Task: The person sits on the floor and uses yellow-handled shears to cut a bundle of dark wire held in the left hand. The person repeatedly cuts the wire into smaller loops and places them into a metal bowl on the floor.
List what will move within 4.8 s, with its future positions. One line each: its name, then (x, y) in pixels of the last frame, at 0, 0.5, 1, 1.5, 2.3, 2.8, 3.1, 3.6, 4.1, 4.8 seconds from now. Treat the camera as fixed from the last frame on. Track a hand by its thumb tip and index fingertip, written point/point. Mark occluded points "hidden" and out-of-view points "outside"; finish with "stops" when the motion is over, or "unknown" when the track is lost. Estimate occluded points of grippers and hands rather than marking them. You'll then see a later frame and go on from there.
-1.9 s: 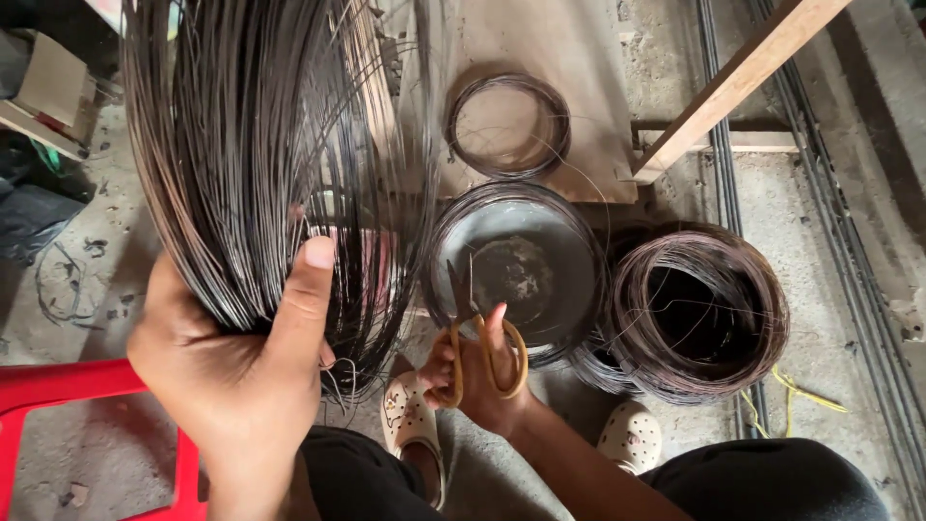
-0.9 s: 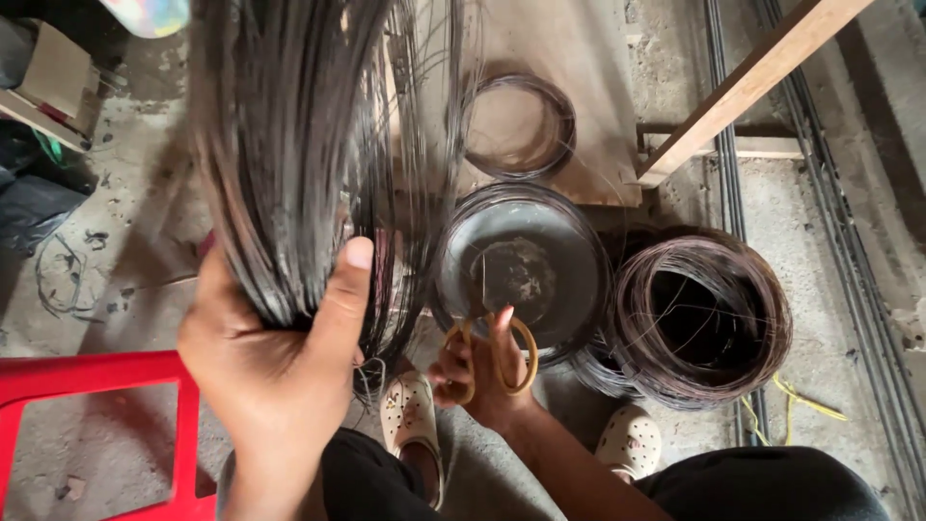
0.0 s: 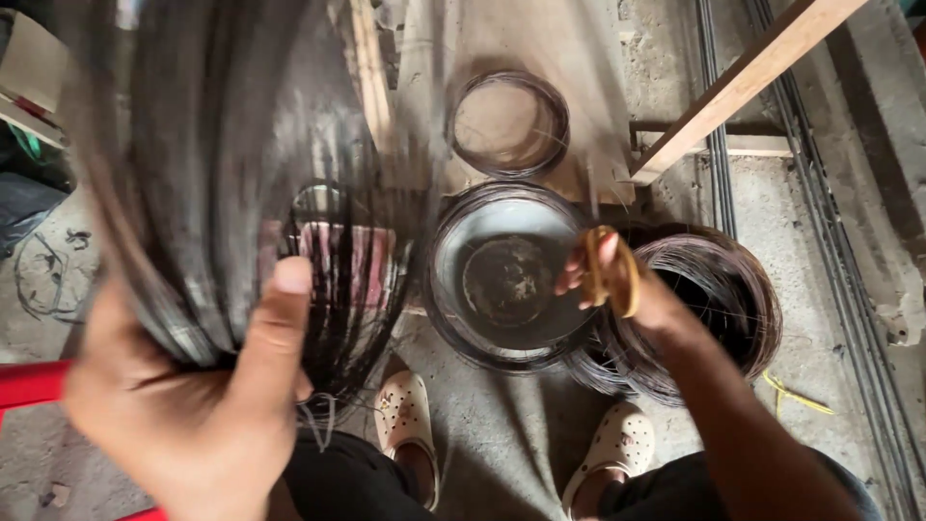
large bundle of dark wire: (239, 203) (193, 203) (270, 202) (291, 196) (112, 200) (178, 183) (186, 181) (190, 187) (224, 184) (252, 191)
yellow-handled shears: (602, 253) (610, 253) (546, 243) (584, 143) (592, 152) (571, 182) (517, 260) (518, 278) (517, 277) (506, 277)
left hand: (288, 267)/(248, 261) (257, 268)/(210, 293) (312, 298)/(245, 278) (298, 287)/(262, 277) (108, 252)/(81, 252) (211, 234)/(197, 219) (215, 237)/(197, 260) (222, 248)/(199, 267) (235, 248)/(205, 247) (264, 277)/(212, 265)
right hand: (598, 259)/(569, 265) (622, 250)/(577, 276) (562, 245)/(522, 267) (532, 147)/(540, 140) (547, 151)/(549, 152) (527, 174)/(527, 176) (500, 281)/(504, 261) (501, 299)/(511, 292) (501, 312)/(507, 289) (496, 299)/(488, 295)

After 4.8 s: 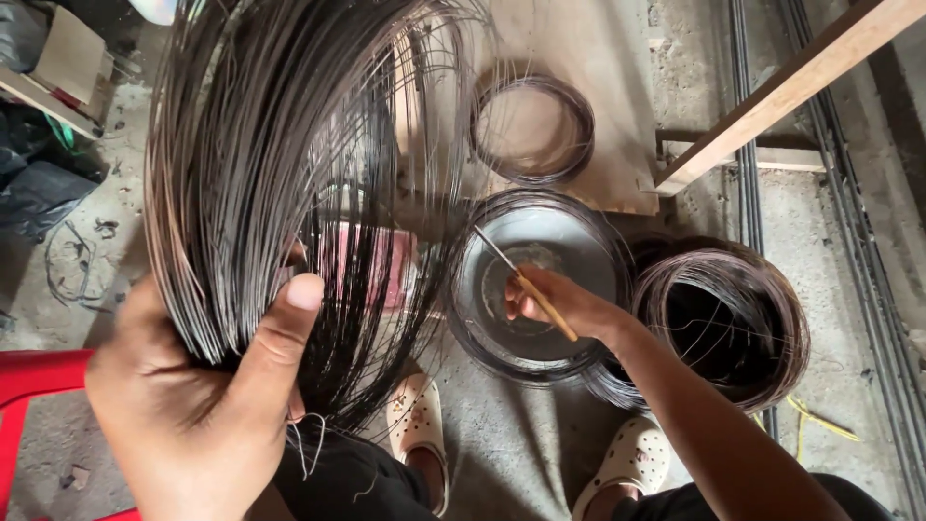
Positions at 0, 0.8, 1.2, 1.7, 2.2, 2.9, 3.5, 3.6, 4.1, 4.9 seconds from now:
large bundle of dark wire: (289, 195) (256, 197) (265, 200) (282, 202) (295, 203) (308, 200) (322, 202) (315, 200) (269, 186) (272, 205)
yellow-handled shears: (528, 285) (564, 282) (576, 303) (538, 298) (538, 298) (531, 287) (527, 279) (530, 282) (557, 278) (692, 284)
left hand: (298, 283)/(247, 269) (274, 278)/(236, 248) (287, 279)/(243, 264) (301, 296)/(248, 264) (314, 300)/(251, 277) (317, 303)/(257, 281) (330, 293)/(294, 268) (323, 293)/(278, 277) (283, 261)/(250, 258) (322, 293)/(281, 316)
right hand: (517, 307)/(509, 302) (553, 308)/(546, 285) (595, 311)/(560, 332) (537, 313)/(530, 325) (546, 325)/(536, 322) (525, 295)/(533, 308) (545, 283)/(502, 308) (542, 288)/(509, 301) (565, 275)/(530, 297) (666, 281)/(661, 293)

